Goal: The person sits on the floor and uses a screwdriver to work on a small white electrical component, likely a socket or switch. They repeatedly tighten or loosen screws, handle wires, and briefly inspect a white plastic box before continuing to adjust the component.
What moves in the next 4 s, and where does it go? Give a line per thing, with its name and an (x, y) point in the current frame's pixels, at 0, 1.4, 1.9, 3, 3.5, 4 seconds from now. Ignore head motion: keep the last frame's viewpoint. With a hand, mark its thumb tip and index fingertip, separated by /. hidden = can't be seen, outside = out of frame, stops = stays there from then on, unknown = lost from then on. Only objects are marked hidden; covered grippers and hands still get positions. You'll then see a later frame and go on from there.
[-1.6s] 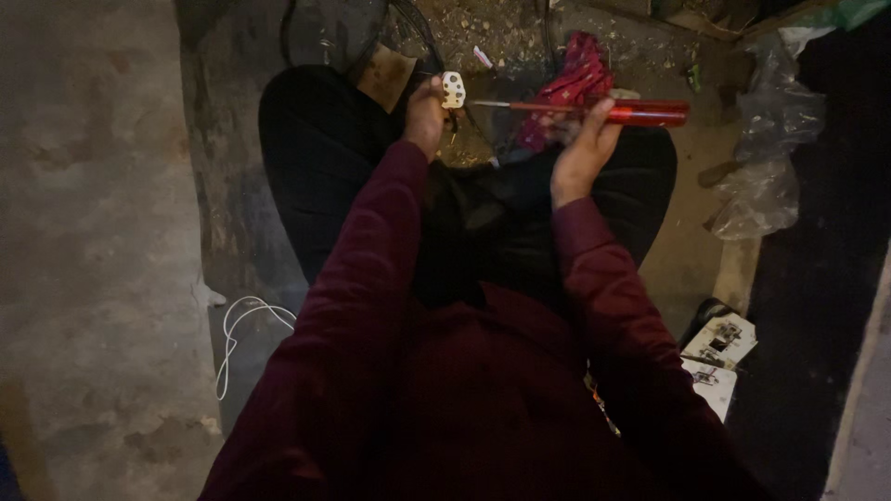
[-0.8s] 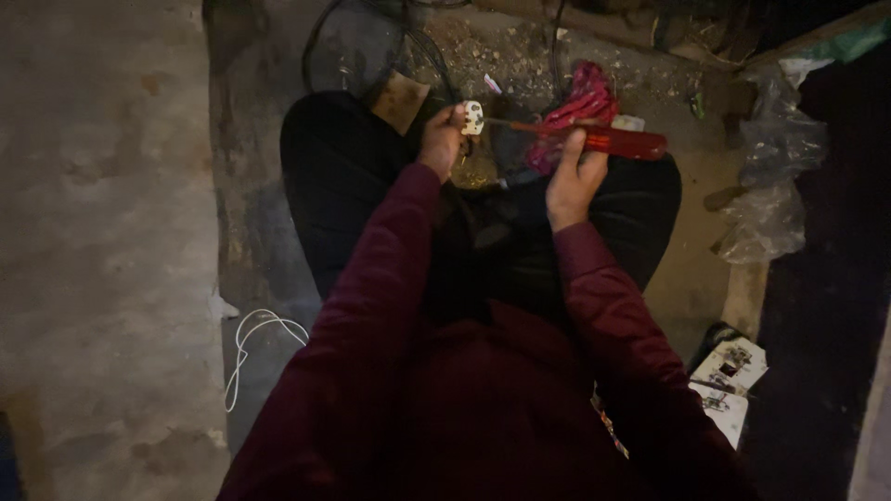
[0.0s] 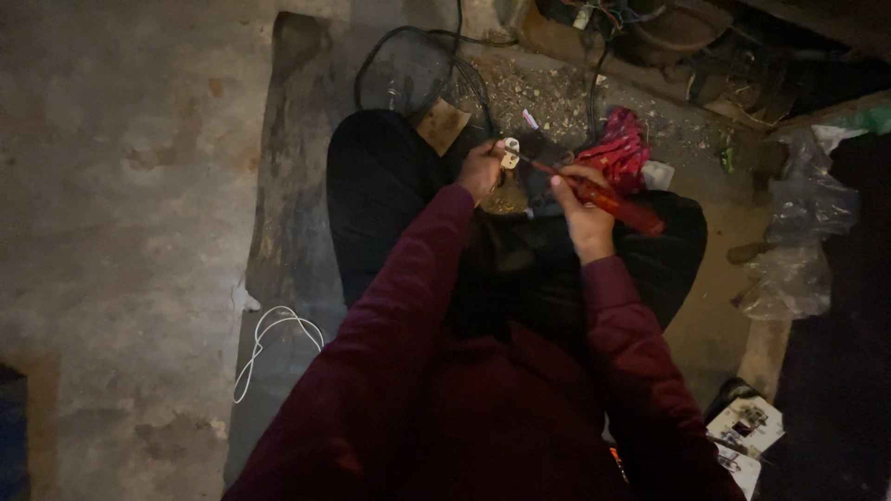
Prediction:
white electrical plug: (510, 153) (514, 163) (514, 162) (508, 169) (511, 173) (508, 180)
left hand: (503, 142)/(511, 150) (509, 152)/(515, 153) (511, 153)/(518, 157) (503, 158)/(511, 161) (509, 160)/(514, 160) (504, 162)/(509, 176)
right hand: (554, 180)/(564, 172) (554, 177)/(561, 171) (552, 175)/(558, 174) (546, 180)/(554, 177) (543, 184)/(552, 180) (540, 189)/(546, 187)

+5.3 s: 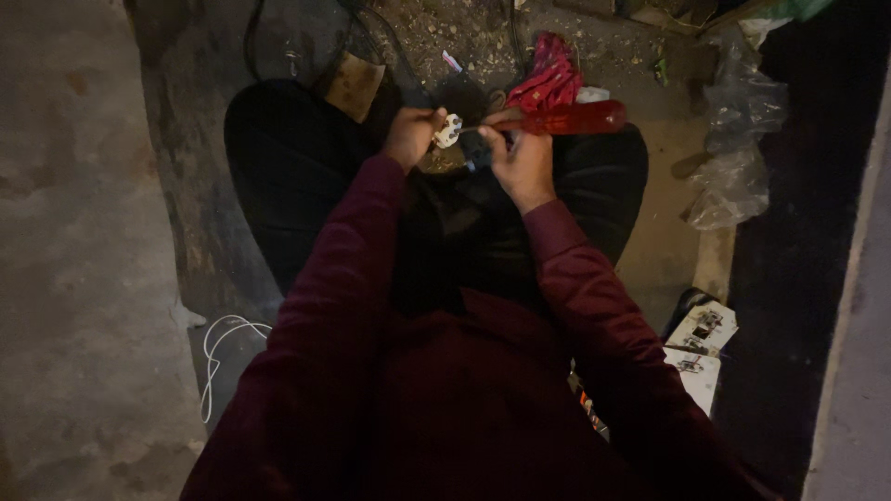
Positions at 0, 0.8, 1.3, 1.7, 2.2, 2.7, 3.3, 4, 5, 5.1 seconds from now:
white electrical plug: (447, 131) (456, 120) (458, 123) (457, 125) (459, 122) (458, 132) (450, 109) stops
red-handled screwdriver: (539, 124) (548, 131) (545, 131) (542, 131) (544, 135) (541, 133) (543, 129) (543, 126) (556, 127) (553, 131)
left hand: (443, 110)/(438, 120) (449, 110)/(460, 107) (453, 114)/(465, 109) (450, 111)/(460, 109) (452, 115)/(462, 104) (453, 120)/(458, 120) (439, 109)/(444, 98) stops
right hand: (483, 127)/(490, 124) (491, 126)/(497, 117) (487, 124)/(497, 117) (483, 125)/(490, 118) (487, 127)/(495, 121) (485, 130)/(491, 123) (487, 131)/(495, 127) (483, 126)/(500, 120) (493, 119)/(511, 116) (493, 119)/(508, 115)

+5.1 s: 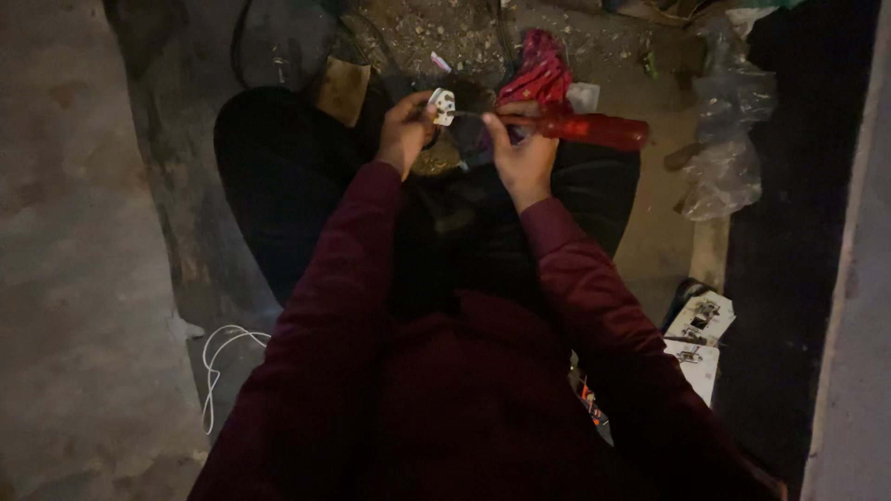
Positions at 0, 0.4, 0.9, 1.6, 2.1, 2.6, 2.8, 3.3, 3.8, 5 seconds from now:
white electrical plug: (441, 107) (451, 108) (454, 112) (450, 107) (444, 96) (433, 83) (430, 84) (435, 82) (446, 99) (443, 98)
red-handled screwdriver: (548, 124) (542, 134) (552, 122) (532, 144) (551, 125) (479, 102) (467, 111) (478, 92) (589, 86) (525, 153)
left hand: (435, 106)/(438, 96) (451, 128)/(447, 93) (451, 127)/(455, 97) (454, 122)/(451, 92) (442, 118)/(442, 85) (428, 88)/(423, 75) (423, 86)/(428, 78) (430, 91)/(428, 74) (444, 102)/(445, 92) (441, 107)/(441, 90)
right hand: (487, 113)/(503, 108) (486, 122)/(497, 114) (487, 114)/(505, 106) (481, 123)/(491, 115) (500, 109)/(506, 106) (469, 132)/(472, 125) (467, 133)/(471, 126) (478, 121)/(490, 128) (536, 98)/(530, 79) (487, 118)/(477, 110)

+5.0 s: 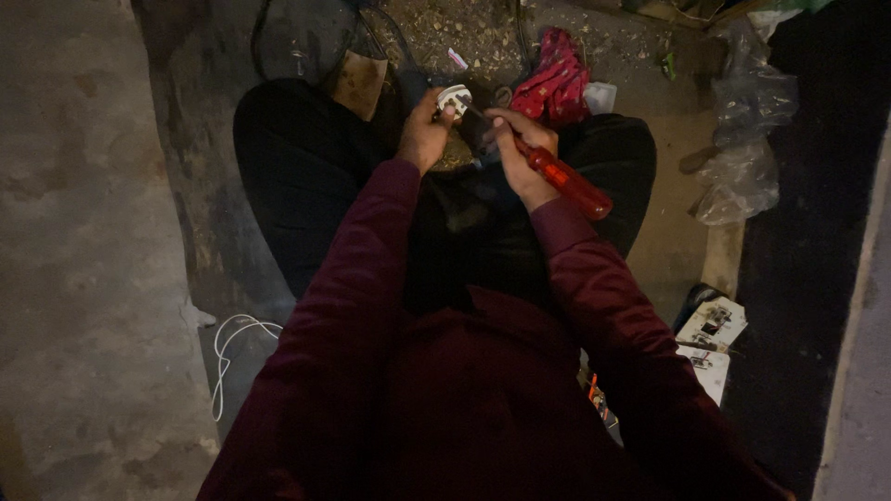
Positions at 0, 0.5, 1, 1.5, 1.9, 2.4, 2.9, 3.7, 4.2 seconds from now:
red-handled screwdriver: (535, 156) (546, 143) (550, 144) (545, 148) (543, 149) (539, 152) (545, 150) (540, 157) (549, 149)
right hand: (497, 120)/(488, 112) (511, 111)/(495, 108) (515, 106)/(498, 107) (505, 113)/(496, 105) (499, 118)/(493, 108) (496, 120)/(489, 117) (499, 115)/(500, 129) (493, 119)/(493, 119) (502, 116)/(491, 131)

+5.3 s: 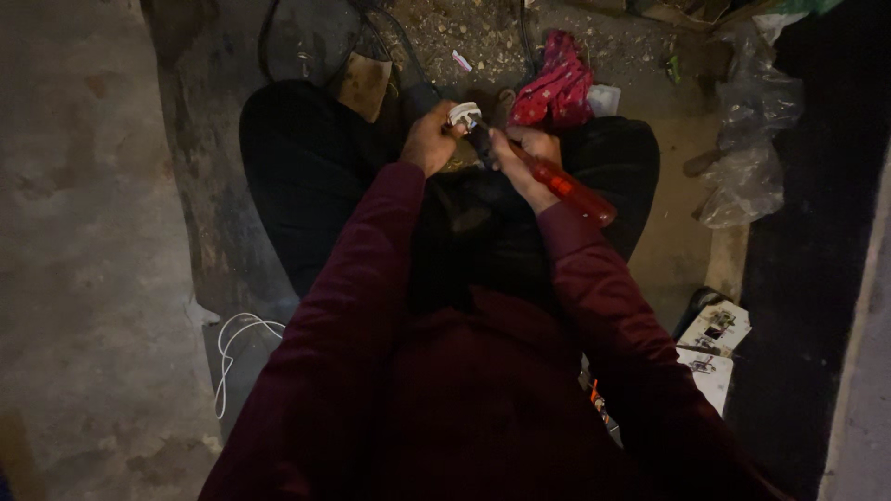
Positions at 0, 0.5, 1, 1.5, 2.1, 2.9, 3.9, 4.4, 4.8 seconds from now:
white electrical plug: (465, 117) (464, 119) (464, 118) (467, 118) (467, 117) (461, 111) (468, 114) (478, 126) (477, 133)
red-handled screwdriver: (540, 168) (547, 168) (531, 179) (546, 167) (554, 163) (529, 182) (475, 191) (497, 142) (482, 119)
left hand: (462, 127)/(462, 112) (464, 126)/(463, 111) (463, 125)/(464, 108) (464, 127)/(463, 109) (464, 124)/(461, 104) (459, 120)/(456, 99) (465, 122)/(457, 104) (454, 89)/(441, 76) (432, 35)/(423, 42)
right hand: (492, 134)/(493, 142) (497, 124)/(493, 139) (486, 141)/(492, 135) (495, 123)/(494, 139) (500, 120)/(497, 131) (481, 138)/(490, 129) (472, 143)/(478, 135) (484, 134)/(482, 130) (476, 127)/(478, 115)

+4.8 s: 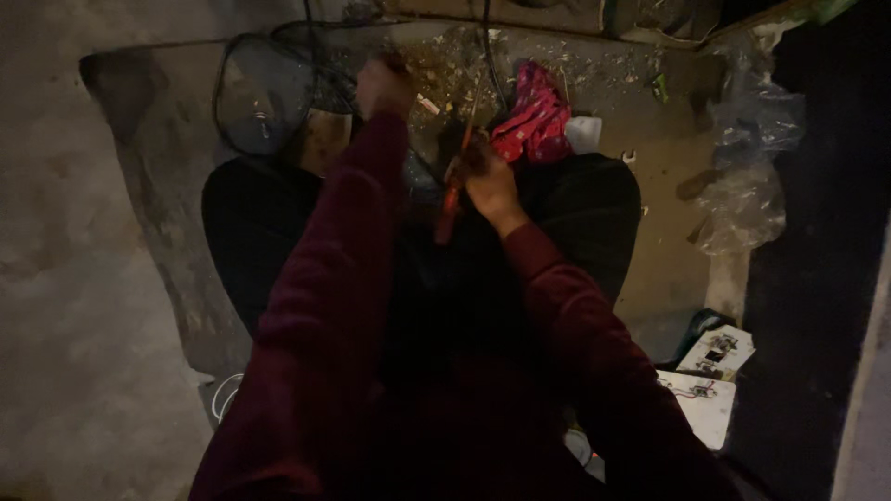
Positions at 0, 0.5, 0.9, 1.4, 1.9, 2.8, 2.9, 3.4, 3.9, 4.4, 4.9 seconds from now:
red-handled screwdriver: (459, 167) (445, 142) (445, 142) hidden hidden hidden hidden hidden hidden hidden hidden
left hand: (406, 65)/(397, 72) (426, 86)/(416, 92) (574, 95)/(579, 81) (654, 27)/outside (627, 50)/outside (637, 48)/outside (639, 51)/outside (630, 53)/outside (631, 48)/outside (629, 52)/outside (657, 52)/outside
right hand: (459, 163)/(461, 149) (462, 156)/(467, 142) (583, 96)/(588, 77) (687, 65)/(687, 34) (717, 5)/(696, 10) (710, 41)/(702, 39) (729, 24)/(724, 24) (749, 12)/(746, 26) (747, 17)/(745, 29) (735, 24)/(733, 36) (748, 16)/(743, 29)

